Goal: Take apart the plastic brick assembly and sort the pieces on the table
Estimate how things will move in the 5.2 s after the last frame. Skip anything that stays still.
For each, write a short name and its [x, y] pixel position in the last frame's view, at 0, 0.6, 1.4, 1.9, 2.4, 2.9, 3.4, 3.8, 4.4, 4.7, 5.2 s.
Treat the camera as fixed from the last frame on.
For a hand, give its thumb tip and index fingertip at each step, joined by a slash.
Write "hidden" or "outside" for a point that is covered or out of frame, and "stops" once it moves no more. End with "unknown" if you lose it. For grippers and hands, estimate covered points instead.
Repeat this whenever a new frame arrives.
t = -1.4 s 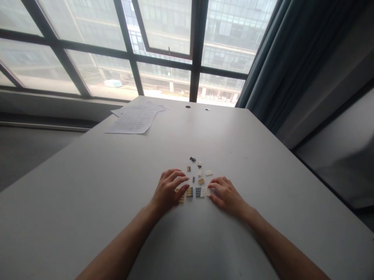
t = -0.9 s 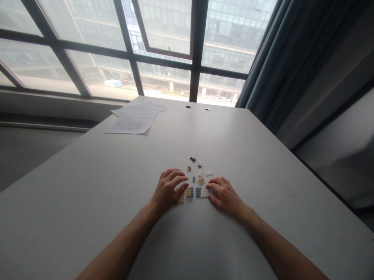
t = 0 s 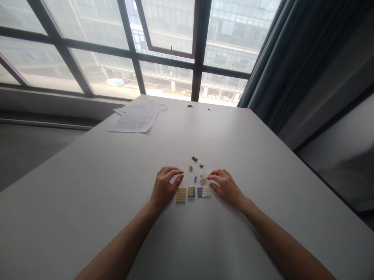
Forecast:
tan studded brick: [203, 181] [204, 180] [205, 178] [207, 178] [208, 179] [206, 181] [209, 179] [209, 185] [189, 211] stops
right hand: [212, 184]/[207, 179] [205, 180]/[204, 181] [208, 181]/[204, 176] [208, 181]/[206, 178] [208, 180]/[207, 178] [207, 183]/[205, 179] [211, 180]/[209, 178] [211, 187]/[210, 184] [189, 215]/[191, 210] [190, 204]/[190, 194] [190, 171]/[188, 168]

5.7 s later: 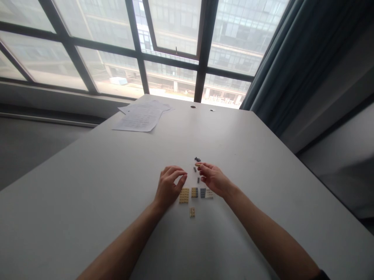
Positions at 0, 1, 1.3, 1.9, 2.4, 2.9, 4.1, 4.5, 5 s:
tan studded brick: [198, 165] [196, 207] [196, 209] stops
left hand: [185, 175]/[187, 176] [177, 207]/[184, 207] [176, 213]/[182, 213] [180, 220]/[191, 216] [183, 220]/[194, 213] [183, 215]/[195, 210] [201, 171]/[204, 170] [206, 173]/[206, 167] [207, 171]/[207, 167]
right hand: [199, 166]/[195, 166] [198, 212]/[195, 206] [189, 216]/[187, 212] [195, 216]/[193, 211] [196, 212]/[195, 209] [198, 210]/[198, 204] [213, 177]/[214, 173] stops

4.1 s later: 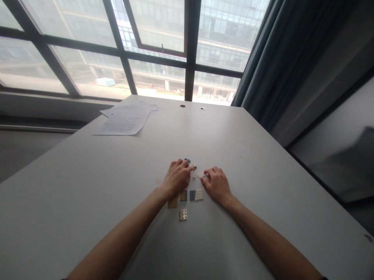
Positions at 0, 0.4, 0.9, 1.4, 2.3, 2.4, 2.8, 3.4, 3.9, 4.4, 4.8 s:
white flat tile: [203, 176] [202, 176] [203, 176] [205, 175] [204, 169] [202, 179] [198, 214] stops
white flat tile: [193, 173] [194, 171] [195, 170] [194, 171] [181, 167] [184, 179] [192, 215] stops
left hand: [190, 173]/[194, 171] [195, 174]/[196, 168] [196, 172]/[197, 168] [196, 173]/[197, 169] [179, 167]/[186, 168] [187, 181]/[187, 176] [193, 221]/[192, 214] [193, 214]/[195, 199] [196, 217]/[198, 199] stops
right hand: [203, 178]/[204, 174] [200, 178]/[205, 172] [200, 177]/[204, 172] [203, 176]/[205, 172] [210, 166]/[199, 171] [207, 179]/[199, 179] [200, 219]/[197, 210] [202, 209]/[197, 200] stops

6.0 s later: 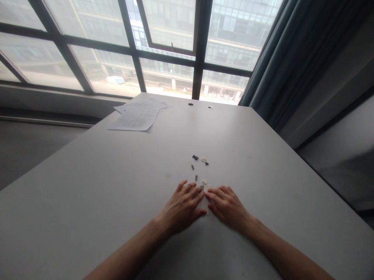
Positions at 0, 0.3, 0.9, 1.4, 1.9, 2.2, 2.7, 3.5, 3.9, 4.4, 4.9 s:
small gray brick: [193, 167] [193, 167] [193, 167] [193, 167] [193, 168] [194, 169] [196, 172] hidden hidden [197, 176] [196, 180]
left hand: [207, 212]/[207, 195] [190, 186]/[189, 176] [195, 182]/[199, 178] [188, 177]/[191, 177] [183, 175]/[187, 172] [184, 176]/[186, 178] [187, 171]/[191, 169] [196, 178]/[198, 176] [196, 177]/[196, 177] [194, 177]/[195, 178] [194, 177]/[195, 180]
right hand: [210, 205]/[204, 194] [214, 199]/[209, 190] [207, 186]/[202, 182] [201, 171]/[195, 165] [195, 170]/[192, 171] [195, 170]/[195, 171] [197, 173]/[195, 172] [195, 179]/[195, 183] [198, 176]/[198, 179] [199, 178]/[198, 176] [196, 182]/[196, 180]

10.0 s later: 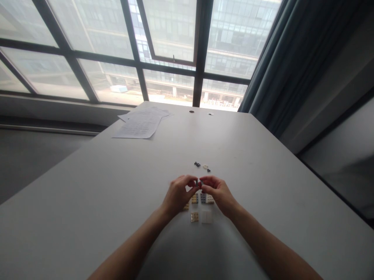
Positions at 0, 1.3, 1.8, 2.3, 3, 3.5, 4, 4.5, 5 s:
left hand: [198, 186]/[198, 182] [197, 188]/[199, 184] [200, 189]/[199, 184] [200, 188]/[200, 185] [202, 190]/[201, 188] [202, 189]/[202, 187] [198, 188]/[199, 181] [195, 189]/[198, 188] [200, 191]/[199, 193]
right hand: [201, 187]/[200, 180] [200, 190]/[202, 181] [200, 191]/[201, 182] [202, 188]/[201, 181] [202, 190]/[203, 183] [202, 189]/[203, 183] [203, 185]/[200, 182] [205, 185]/[200, 184] [208, 183]/[205, 181]

